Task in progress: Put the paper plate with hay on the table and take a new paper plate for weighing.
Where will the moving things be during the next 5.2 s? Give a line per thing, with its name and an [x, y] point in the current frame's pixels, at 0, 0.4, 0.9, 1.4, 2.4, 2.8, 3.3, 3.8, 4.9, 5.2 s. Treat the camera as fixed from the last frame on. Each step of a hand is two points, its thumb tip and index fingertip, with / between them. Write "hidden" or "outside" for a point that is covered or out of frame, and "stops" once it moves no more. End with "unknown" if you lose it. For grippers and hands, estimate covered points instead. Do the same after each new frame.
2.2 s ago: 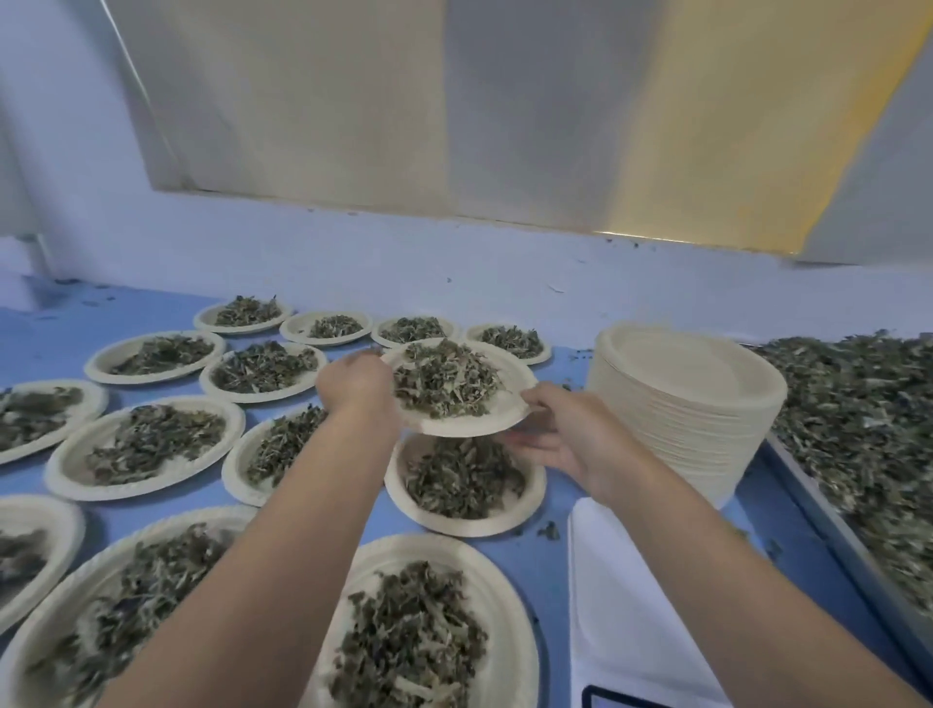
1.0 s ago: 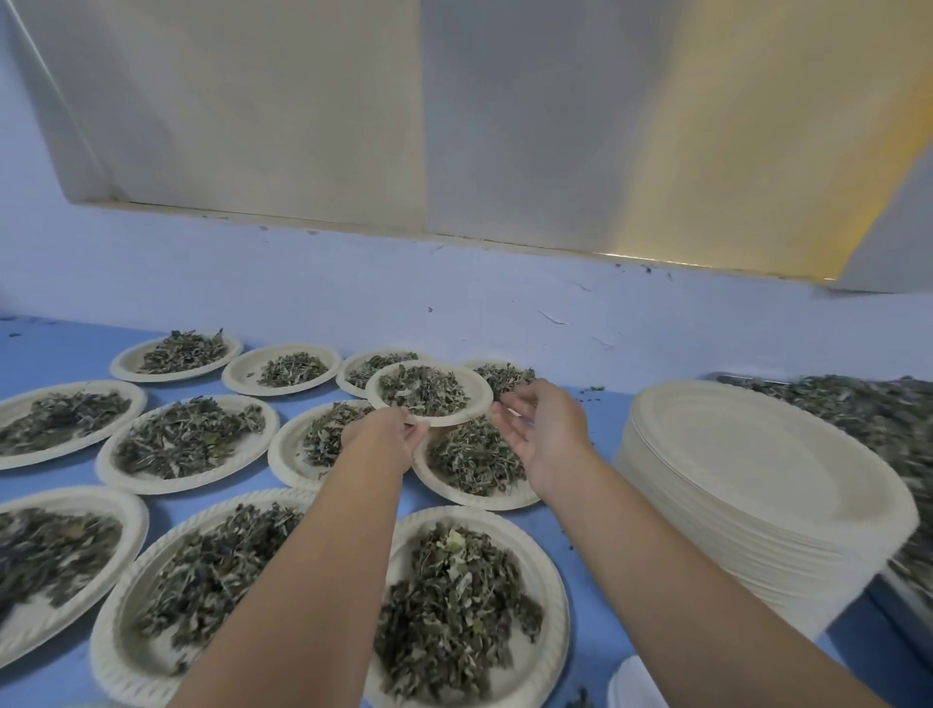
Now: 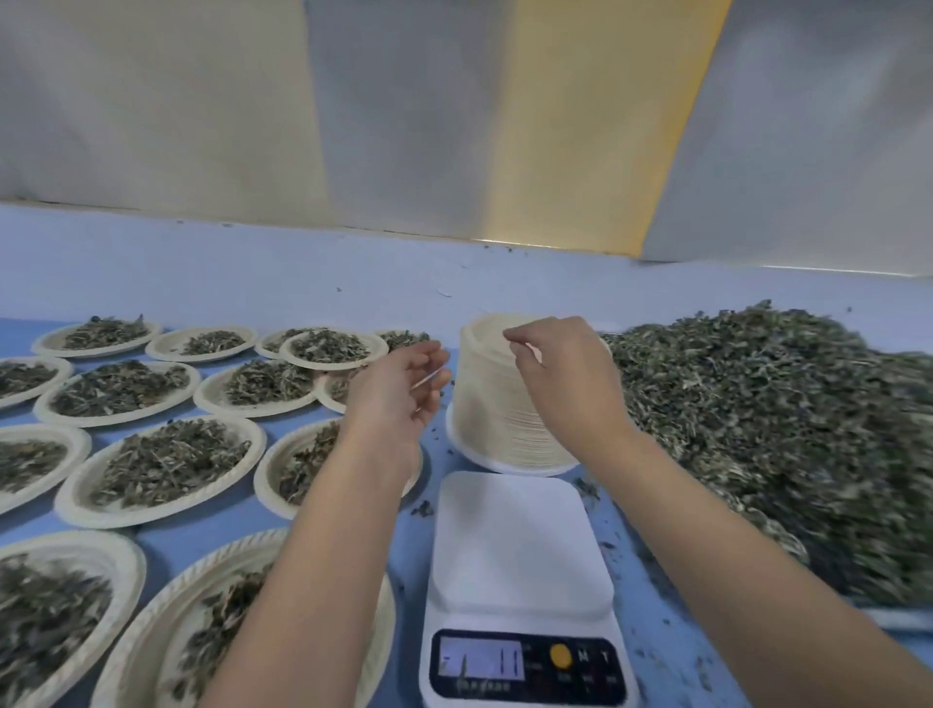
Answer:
paper plate: [510, 333] [510, 333] [510, 333] [534, 344] [525, 367] [538, 462] [517, 525] [515, 536] [525, 538] [525, 538]
left hand: [425, 357]/[440, 347] [415, 370]/[433, 353] [436, 376]/[455, 361] [436, 383]/[457, 367] [449, 361]/[452, 372] [442, 439]/[440, 469] [430, 489]/[425, 506] [431, 482]/[408, 511] [676, 371]/[706, 391] [638, 350]/[668, 366]
right hand: [521, 335]/[504, 329] [526, 365]/[504, 352] [525, 362]/[511, 362] [530, 366]/[503, 347] [566, 354]/[567, 314] [603, 413]/[573, 380] [589, 470]/[564, 455] [590, 461]/[585, 442] [650, 461]/[723, 423] [641, 445]/[660, 403]

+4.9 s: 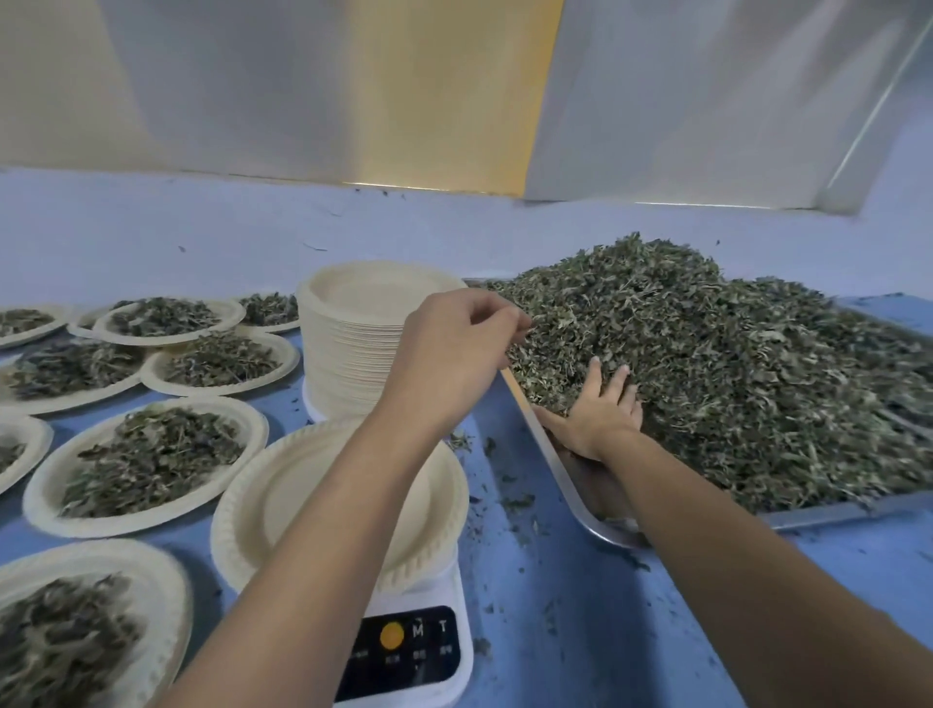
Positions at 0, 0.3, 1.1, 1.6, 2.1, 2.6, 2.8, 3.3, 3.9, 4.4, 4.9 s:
handful of hay: hidden hidden [542, 370] [551, 356] [343, 380] [338, 495] [331, 503] stops
left hand: [512, 305]/[541, 323] [473, 285]/[504, 300] [472, 296]/[503, 311] [412, 271]/[443, 287] [279, 241]/[317, 248] [284, 251]/[323, 259] [286, 251]/[324, 262] [307, 264]/[346, 277] [314, 270]/[349, 282] [312, 275]/[348, 286] [338, 285]/[372, 298]
right hand: [527, 405]/[596, 359] [520, 389]/[538, 345] [527, 382]/[526, 380] [563, 298]/[541, 302] [336, 349]/[354, 377] [312, 401]/[307, 440] [353, 369]/[323, 392] [402, 351]/[406, 388] [377, 332]/[339, 370] [357, 361]/[328, 388] [426, 333]/[418, 361]

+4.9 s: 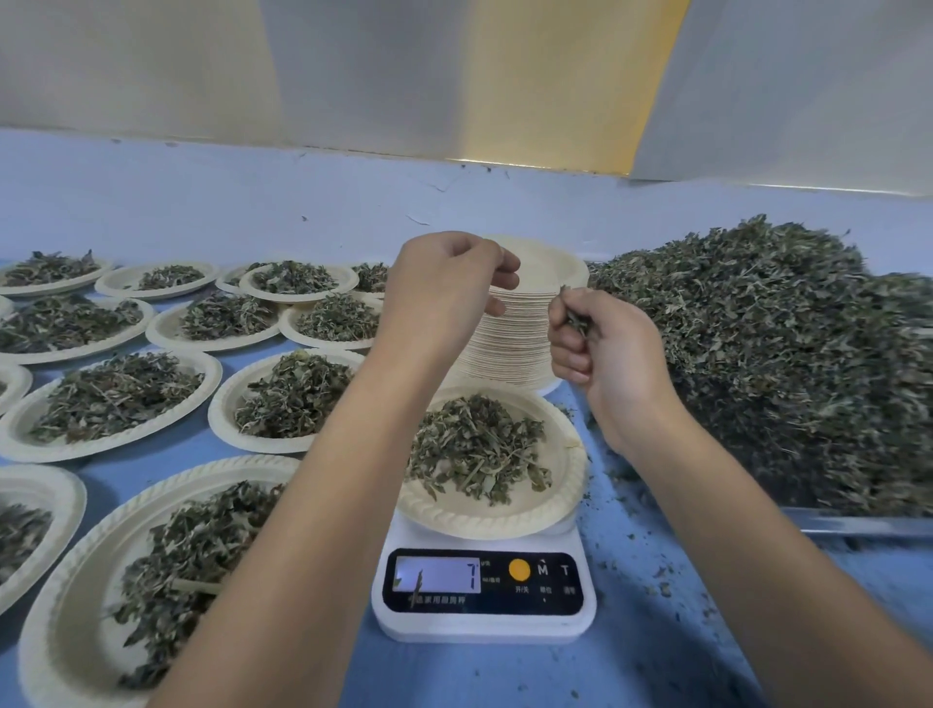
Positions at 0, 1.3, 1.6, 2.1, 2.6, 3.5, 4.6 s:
paper plate: [485, 458] [485, 458] [485, 458] [485, 458] [485, 458] [458, 439] [231, 329]
handful of hay: [475, 448] [475, 448] [475, 448] [475, 448] [475, 448] [451, 429] [228, 326]
left hand: [490, 248]/[522, 261] [695, 337]/[728, 355] [688, 348]/[715, 364] [653, 339]/[685, 356] [422, 318]/[436, 279] [372, 379]/[382, 340] [147, 303]/[173, 303]
right hand: [558, 300]/[557, 325] [687, 387]/[668, 351] [667, 386]/[658, 349] [701, 385]/[671, 343] [562, 346]/[533, 328] [535, 371]/[505, 347] [318, 303]/[309, 307]

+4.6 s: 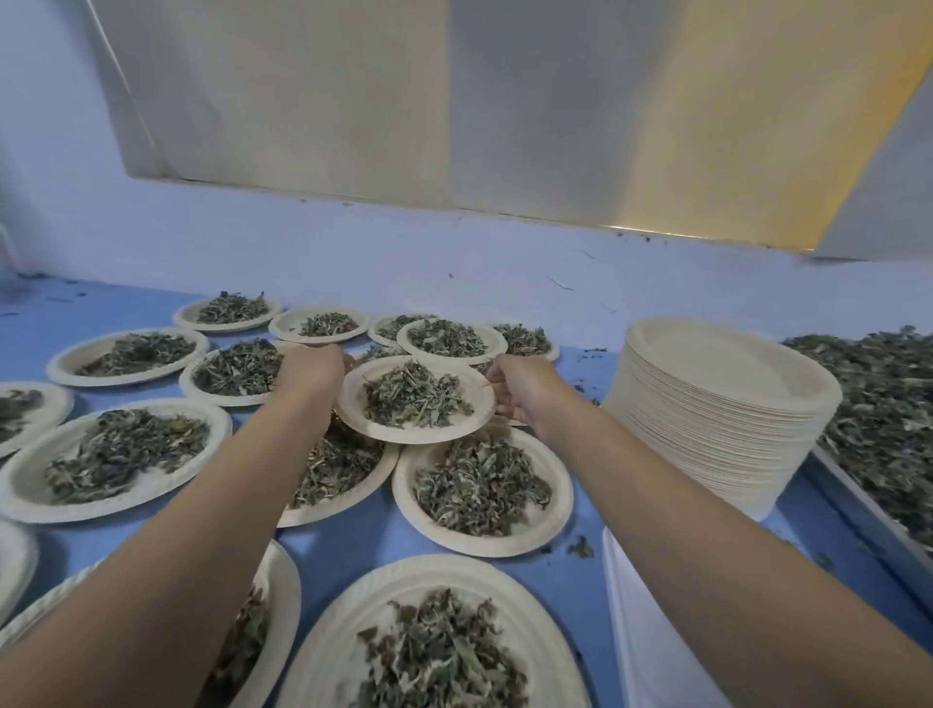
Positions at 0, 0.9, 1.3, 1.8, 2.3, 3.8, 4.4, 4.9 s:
paper plate: [732, 365] [732, 365] [732, 365] [732, 365] [730, 335] [742, 605] [774, 625] [774, 625]
left hand: [337, 361]/[355, 362] [500, 324]/[528, 321] [670, 358]/[709, 351] [631, 379]/[671, 370] [640, 377]/[671, 378] [573, 511]/[591, 573] [642, 483]/[621, 562] outside
right hand: [491, 376]/[486, 381] [587, 367]/[558, 358] [755, 373]/[724, 342] [741, 384]/[715, 380] [771, 394]/[745, 368] [905, 586]/[860, 560] outside/[905, 521] [883, 549]/outside

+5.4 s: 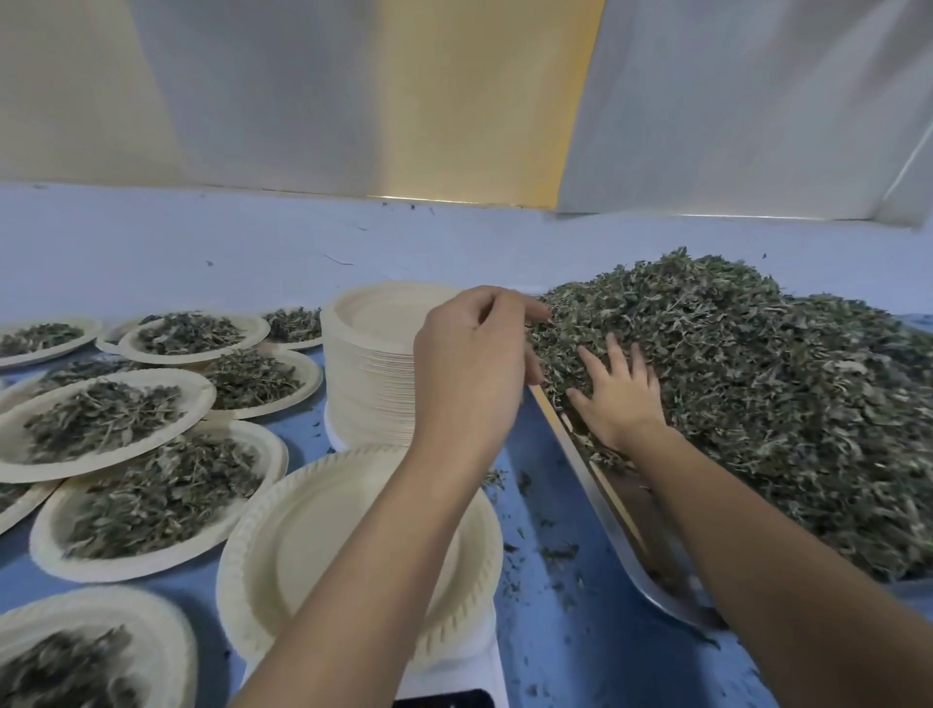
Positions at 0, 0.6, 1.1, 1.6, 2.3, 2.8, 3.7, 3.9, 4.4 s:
handful of hay: hidden hidden [604, 416] [633, 414] [435, 379] [366, 462] [365, 457] [369, 459] [340, 489]
left hand: [513, 293]/[558, 313] [501, 299]/[547, 313] [501, 298]/[549, 314] [526, 354]/[574, 370] [339, 351]/[381, 376] [326, 341]/[366, 375] [299, 358]/[321, 408] [262, 347]/[297, 383] [217, 319]/[257, 357]
right hand: [569, 386]/[583, 341] [548, 397]/[553, 374] [582, 405]/[587, 391] [680, 364]/[659, 368] [463, 321]/[436, 328] [318, 396]/[308, 399] [363, 377]/[346, 393] [390, 370]/[373, 379] [344, 420]/[378, 469]

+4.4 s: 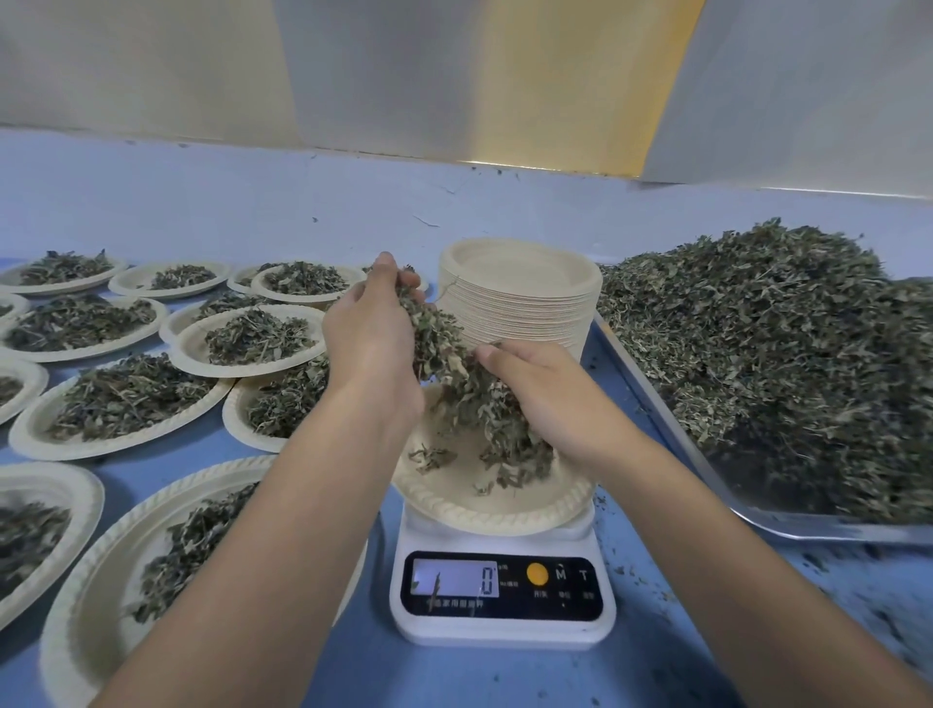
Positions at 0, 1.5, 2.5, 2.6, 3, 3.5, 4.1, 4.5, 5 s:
handful of hay: [474, 394] [474, 415] [474, 418] [474, 418] [480, 423] [480, 429] [482, 426] [488, 430] [491, 438]
left hand: [384, 250]/[419, 281] [391, 263]/[421, 285] [406, 280]/[437, 303] [400, 283]/[430, 303] [392, 283]/[422, 302] [399, 288]/[428, 304] [407, 288]/[440, 310] [402, 297]/[423, 308] [391, 292]/[420, 311]
right hand: [477, 341]/[505, 381] [510, 332]/[475, 347] [458, 356]/[453, 333] [471, 352]/[464, 333] [499, 345]/[491, 334] [463, 339]/[460, 315] [482, 346]/[483, 334] [507, 340]/[507, 351] [507, 344]/[486, 343]

